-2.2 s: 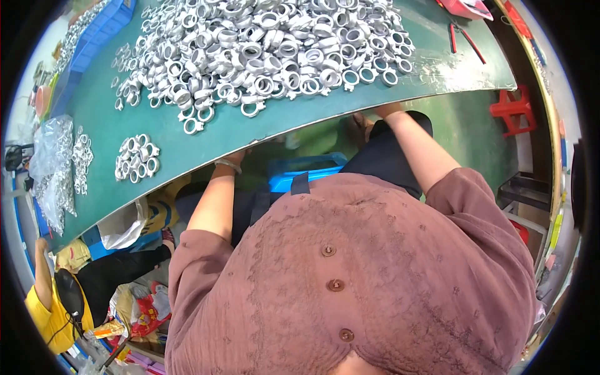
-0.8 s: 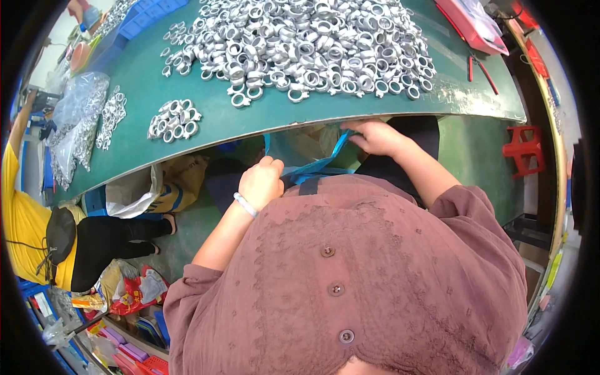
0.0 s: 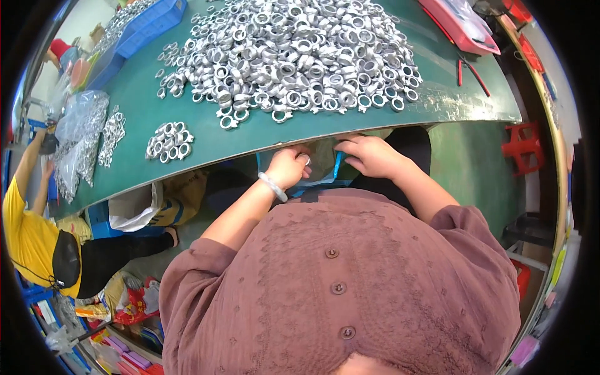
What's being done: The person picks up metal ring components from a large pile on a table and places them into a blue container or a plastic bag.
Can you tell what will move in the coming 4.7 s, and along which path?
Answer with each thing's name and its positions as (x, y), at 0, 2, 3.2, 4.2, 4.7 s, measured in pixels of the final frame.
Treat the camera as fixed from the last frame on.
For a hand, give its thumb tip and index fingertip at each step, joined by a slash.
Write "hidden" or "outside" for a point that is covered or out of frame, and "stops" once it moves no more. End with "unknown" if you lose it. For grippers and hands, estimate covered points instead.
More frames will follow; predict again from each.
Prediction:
blue plastic bag: (314, 169) (286, 170) stops
left hand: (309, 156)/(312, 155) (117, 277)/(82, 241) (145, 149)/(122, 129) (186, 173)/(159, 125) (180, 145)/(161, 120)
right hand: (351, 162)/(340, 148) (286, 186)/(286, 181) unknown

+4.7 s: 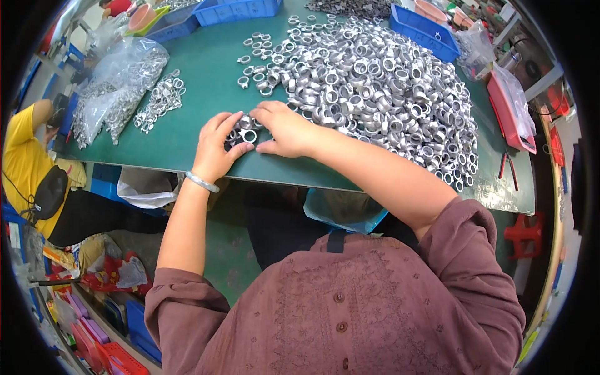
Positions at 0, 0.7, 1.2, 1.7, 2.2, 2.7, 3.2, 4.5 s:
blue plastic bag: (343, 210) (345, 212) (393, 204) stops
silver metal ring: hidden (275, 140) (275, 140) (280, 142) (295, 155) (346, 160) (351, 159) (361, 171)
silver metal ring: hidden hidden hidden hidden (332, 149) (369, 163) (374, 163) hidden
left hand: (247, 147)/(238, 111) (309, 188)/(303, 176) (294, 198)/(273, 207) (281, 156)/(276, 136) (294, 161)/(299, 148) (335, 159)/(349, 154) (340, 157)/(354, 153) (346, 161)/(365, 175)
right hand: (260, 144)/(252, 113) (378, 228)/(374, 218) (325, 167)/(317, 153) (292, 132)/(286, 127) (337, 166)/(327, 127) (371, 176)/(369, 138) (374, 171)/(375, 141) (373, 181)/(372, 168)

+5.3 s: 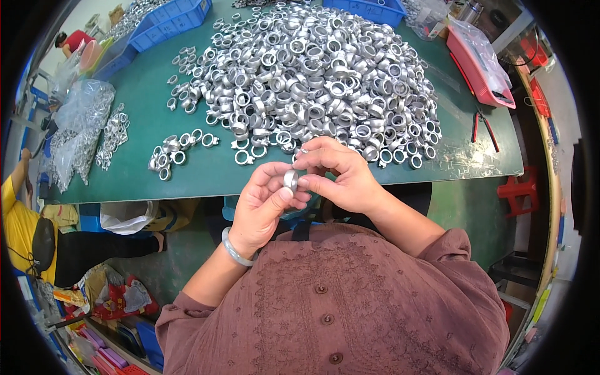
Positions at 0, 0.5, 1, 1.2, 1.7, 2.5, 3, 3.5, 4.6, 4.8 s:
silver metal ring: (291, 181) (291, 179) (272, 185) (273, 186) (270, 190) hidden hidden hidden hidden hidden
silver metal ring: hidden (311, 168) (306, 167) (304, 169) (285, 180) hidden hidden hidden hidden hidden
silver metal ring: (209, 141) (209, 141) (209, 141) (209, 141) (209, 141) (209, 141) (207, 142) hidden (291, 150) (299, 151)
silver metal ring: (197, 135) (197, 135) (197, 135) (197, 135) (197, 135) (197, 135) (197, 135) hidden (265, 157) (270, 158)
left hand: (284, 187)/(288, 166) (293, 192)/(278, 154) (281, 182)/(286, 176) (287, 179)/(293, 178) (288, 191)/(287, 163) (271, 209)/(271, 201) (258, 214)/(255, 207) (198, 142)/(201, 126) (251, 159)/(269, 142) (259, 160)/(276, 143)
right hand: (305, 181)/(298, 167) (306, 184)/(293, 164) (308, 179)/(290, 147) (305, 180)/(289, 148) (307, 181)/(293, 147) (297, 177)/(283, 165) (222, 147)/(217, 139) (216, 145)/(217, 144) (305, 151)/(282, 136) (315, 152)/(290, 137)

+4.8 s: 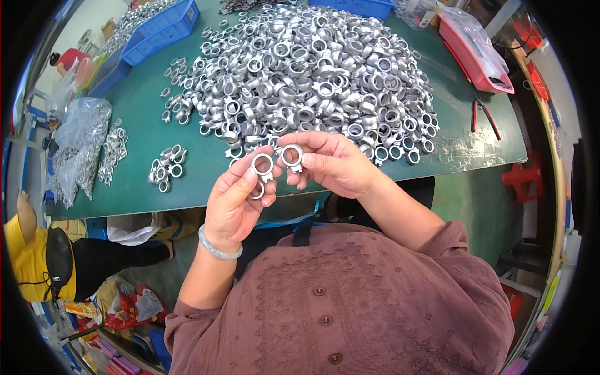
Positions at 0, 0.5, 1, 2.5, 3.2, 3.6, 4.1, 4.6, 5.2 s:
silver metal ring: (292, 156) (298, 167) (300, 170) (313, 165) (314, 167) (314, 168) (305, 174) (301, 177) (302, 181)
silver metal ring: (262, 165) (277, 172) (277, 171) (290, 183) (282, 180) (275, 181) (275, 180) (275, 181) (284, 184)
silver metal ring: (256, 190) (261, 184) hidden (275, 208) (268, 207) (265, 205) (265, 209) (264, 208) (264, 199)
left hand: (250, 168)/(268, 150) (278, 183)/(276, 155) (270, 179)/(275, 152) (275, 182)/(293, 176) (262, 175)/(283, 177) (262, 172)/(273, 171) (259, 170)/(275, 182) (260, 171)/(277, 181) (293, 196)/(280, 170)
right hand: (306, 156)/(281, 142) (307, 180)/(291, 149) (307, 183)/(292, 147) (296, 174)/(289, 172) (306, 184)/(288, 175) (311, 181)/(293, 159) (308, 168)/(292, 174) (311, 162)/(288, 177) (302, 192)/(288, 170)

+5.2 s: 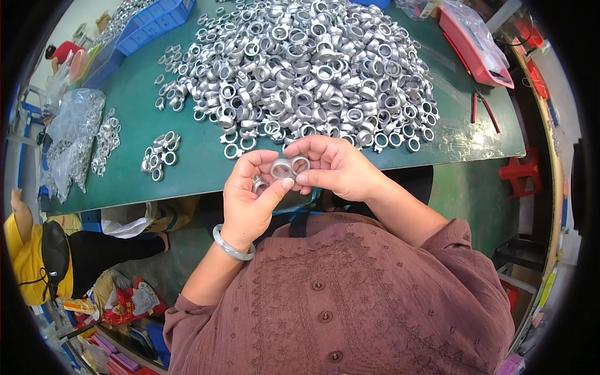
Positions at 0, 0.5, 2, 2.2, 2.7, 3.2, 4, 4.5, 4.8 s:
silver metal ring: (260, 186) (258, 187) (239, 195) (249, 196) (265, 189) (269, 183) (279, 180) (283, 178) (285, 176)
silver metal ring: hidden hidden hidden hidden hidden hidden (196, 160) (260, 176) (264, 172)
left hand: (291, 182)/(276, 155) (285, 182)/(276, 160) (218, 184)/(239, 150) (245, 204)/(242, 146) (222, 190)/(219, 149) (165, 168)/(154, 153) (199, 169)/(190, 154) (263, 189)/(248, 148) (251, 184)/(240, 148)
right hand: (300, 178)/(285, 155) (298, 182)/(282, 155) (280, 206)/(271, 196) (265, 207)/(256, 180) (273, 202)/(259, 179) (277, 191)/(261, 172) (274, 178)/(263, 169) (271, 175)/(266, 178) (275, 170)/(267, 174)

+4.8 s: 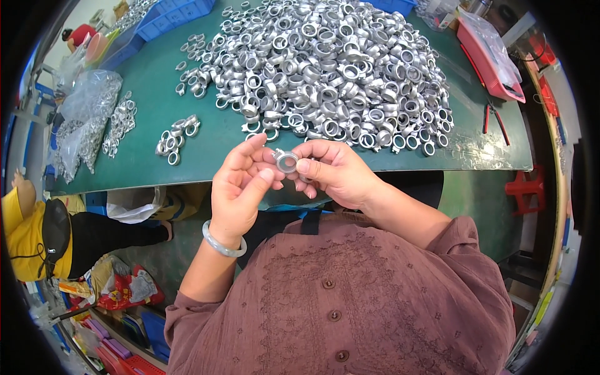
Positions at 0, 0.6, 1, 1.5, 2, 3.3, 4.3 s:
silver metal ring: (306, 168) (311, 165) (306, 166) (305, 170) (297, 189) hidden hidden
silver metal ring: (286, 162) (283, 168) (286, 171) (291, 173) hidden hidden hidden
silver metal ring: hidden hidden hidden hidden (191, 130) (181, 127) (211, 158)
left hand: (273, 173)/(264, 136) (275, 176)/(277, 148) (283, 182)/(276, 146) (284, 185)/(273, 143) (278, 211)/(279, 194) (254, 209)/(249, 193) (200, 157)/(232, 143)
right hand: (298, 161)/(289, 164) (298, 180)/(295, 157) (297, 183)/(290, 154) (298, 186)/(287, 161) (302, 197)/(287, 184) (203, 127)/(196, 126) (222, 157)/(218, 151)

